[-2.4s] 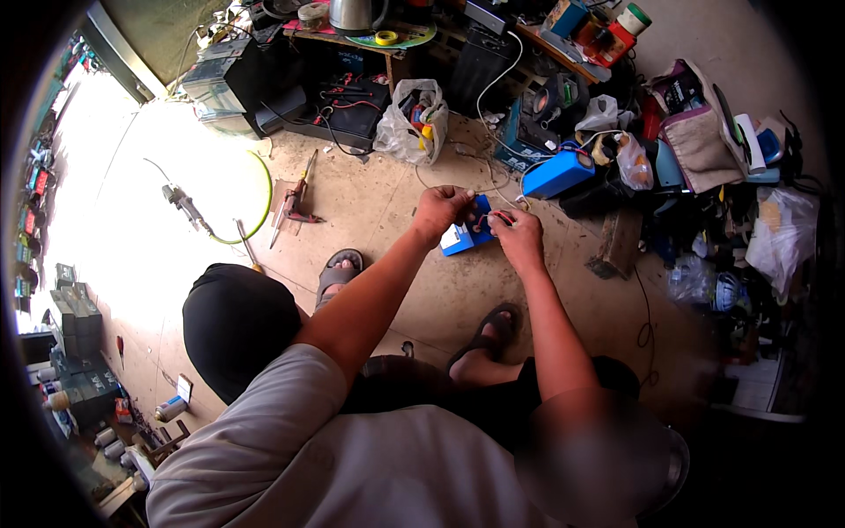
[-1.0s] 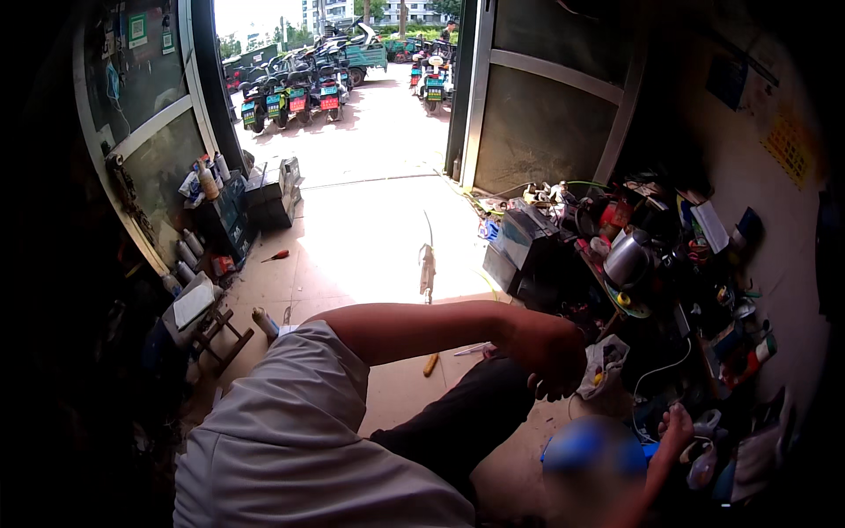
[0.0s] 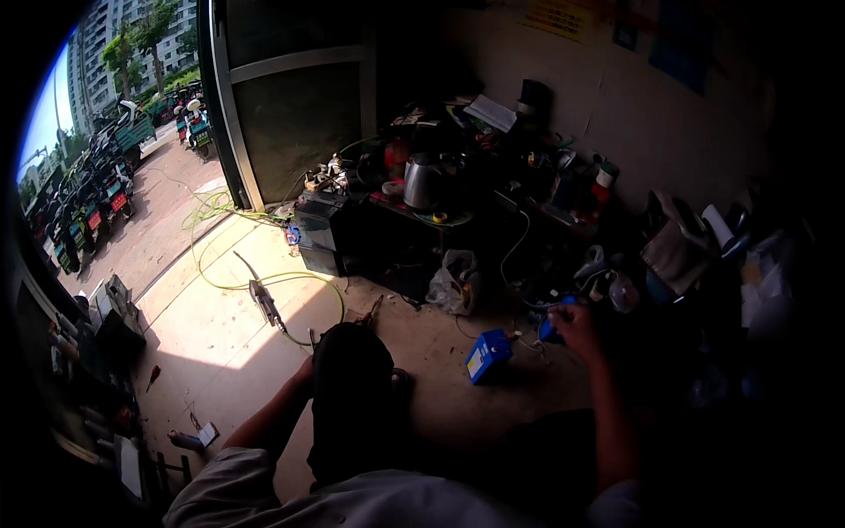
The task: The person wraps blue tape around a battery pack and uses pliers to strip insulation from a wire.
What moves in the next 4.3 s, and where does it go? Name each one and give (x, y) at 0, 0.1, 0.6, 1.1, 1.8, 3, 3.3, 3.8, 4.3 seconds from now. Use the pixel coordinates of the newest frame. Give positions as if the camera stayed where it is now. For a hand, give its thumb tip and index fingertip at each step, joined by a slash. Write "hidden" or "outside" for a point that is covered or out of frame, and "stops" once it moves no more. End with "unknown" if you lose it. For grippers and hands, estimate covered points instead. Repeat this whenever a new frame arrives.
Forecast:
yellow-handled screwdriver: (313, 341) (313, 341) (313, 341) (313, 341) (341, 333) (346, 324) stops
left hand: (333, 355)/(343, 354) (338, 367)/(347, 365) (355, 399)/(358, 399) (340, 396)/(322, 391) (340, 355)/(334, 347) (425, 311)/(434, 303) (481, 313)/(493, 307) (491, 345)/(496, 336) (497, 346)/(497, 340)
right hand: (552, 316)/(551, 312) (557, 323)/(557, 321) (548, 325)/(546, 322) (563, 336)/(562, 335) (564, 349)/(563, 349) (517, 340)/(517, 335) (526, 337)/(524, 336) (533, 340)/(527, 334) (531, 345)/(531, 334)

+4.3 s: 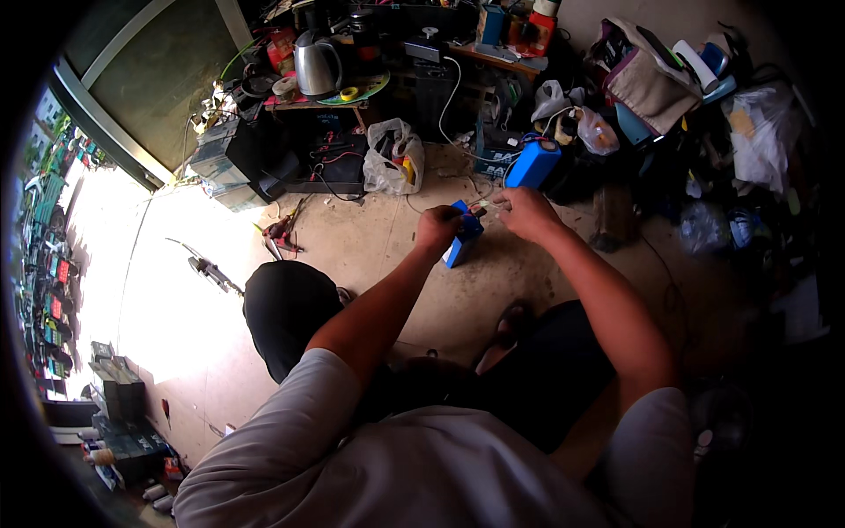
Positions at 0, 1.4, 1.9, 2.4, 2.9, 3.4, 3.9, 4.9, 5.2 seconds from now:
left hand: (461, 221)/(459, 214) (467, 222)/(466, 223) (465, 221)/(464, 223) (466, 224)/(466, 220) (469, 223)/(469, 215) (447, 197)/(445, 189) (392, 183)/(395, 177) (315, 305)/(311, 302) (319, 315)/(313, 313)
right hand: (502, 215)/(498, 199) (481, 224)/(477, 216) (479, 220)/(483, 218) (489, 216)/(493, 219) (486, 214)/(485, 188) (480, 179)/(478, 144) (461, 178)/(452, 146) (532, 185)/(520, 160) (515, 169)/(502, 145)

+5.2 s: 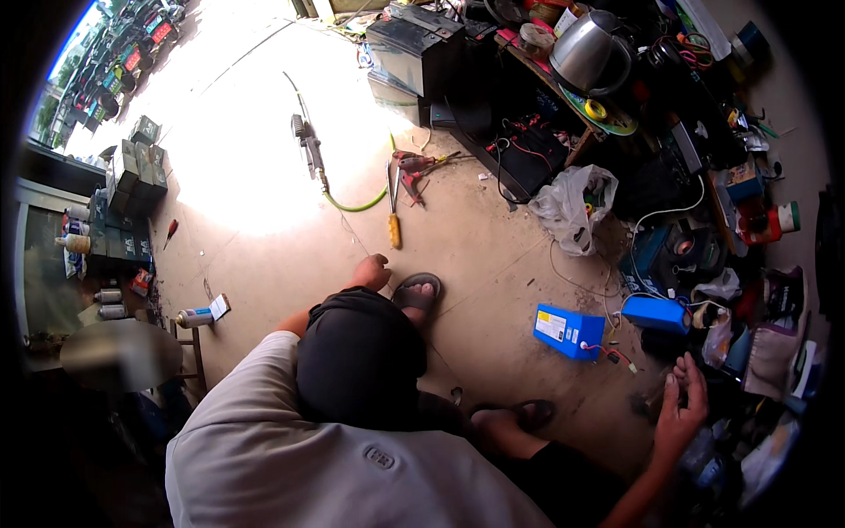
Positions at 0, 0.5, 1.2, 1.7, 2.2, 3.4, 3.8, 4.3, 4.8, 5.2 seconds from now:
right hand: (675, 381)/(688, 355) (730, 383)/(734, 373) (638, 333)/(642, 311) (614, 337)/(613, 318) (579, 400)/(585, 391) (584, 344)/(591, 330) (578, 329)/(590, 314) (468, 136)/(475, 93) (387, 40)/(415, 15) (386, 40)/(413, 16)

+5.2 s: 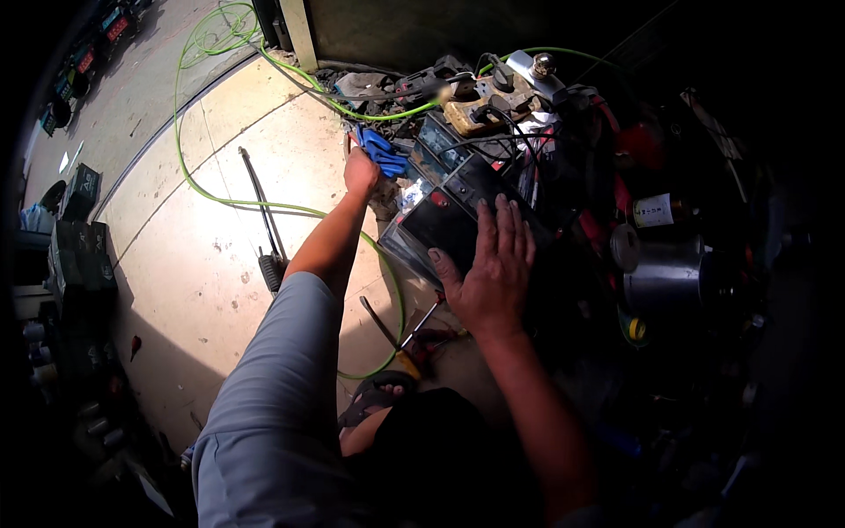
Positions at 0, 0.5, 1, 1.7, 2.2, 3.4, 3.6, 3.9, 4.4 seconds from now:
cutting pliers with pale and red handles: (354, 139) (357, 135) (303, 200) (611, 524) outside (568, 521) outside outside (568, 524)
left hand: (371, 161)/(366, 155) (355, 150)/(352, 152) (289, 230)/(291, 208) (558, 523)/(572, 496) outside/(631, 516) (564, 489)/(567, 485) stops
right hand: (439, 251)/(491, 203) (434, 257)/(485, 205) (438, 249)/(493, 203) outside/(607, 508) outside (552, 509)/(548, 505) (555, 516)/(551, 512) (556, 523)/(553, 518) (553, 511)/(550, 506)

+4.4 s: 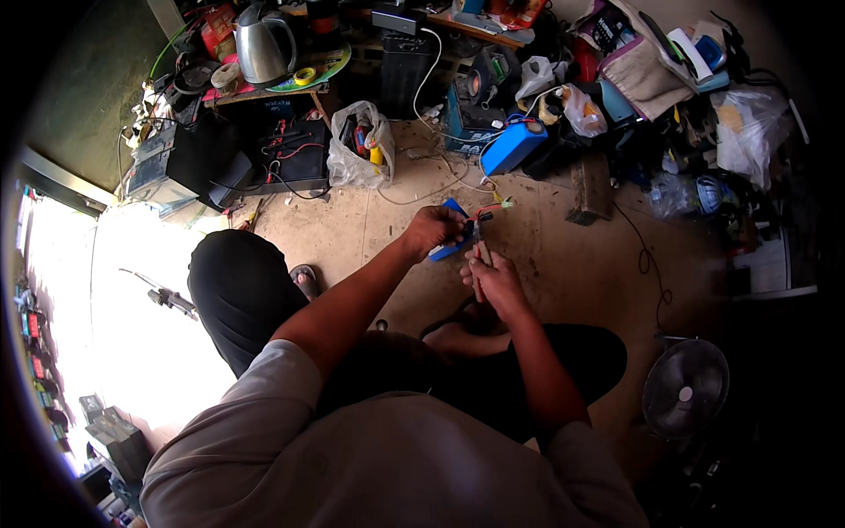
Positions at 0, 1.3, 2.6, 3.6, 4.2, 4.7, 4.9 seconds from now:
cutting pliers with pale and red handles: (479, 248) (478, 247) (475, 248) (511, 219) (522, 219) stops
right hand: (472, 259)/(468, 258) (472, 253)/(472, 265) (466, 253)/(464, 262) (487, 227)/(495, 226) (492, 225)/(503, 224) stops

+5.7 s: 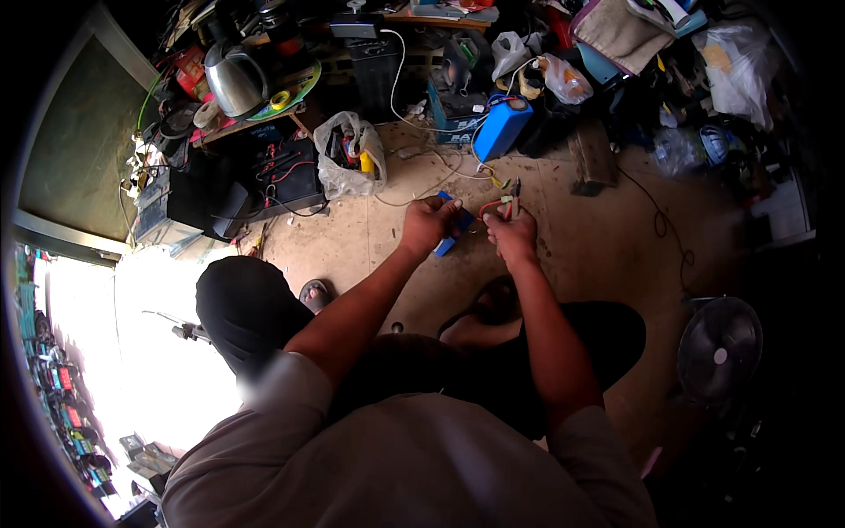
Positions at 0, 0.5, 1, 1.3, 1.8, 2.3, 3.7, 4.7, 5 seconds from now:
cutting pliers with pale and red handles: (515, 202) (511, 201) (510, 202) (515, 205) (518, 207) (521, 220) (487, 240) stops
left hand: (459, 202)/(458, 215) (443, 145)/(443, 153) (447, 219)/(448, 209) (439, 205)/(440, 206) (468, 237)/(470, 223) (468, 227)/(469, 222) (470, 223)/(470, 223) stops
right hand: (486, 217)/(498, 213) (486, 217)/(496, 214) (484, 219)/(495, 213) (487, 222)/(498, 218) (489, 218)/(498, 214) (495, 221)/(498, 223) (481, 248)/(487, 247) stops

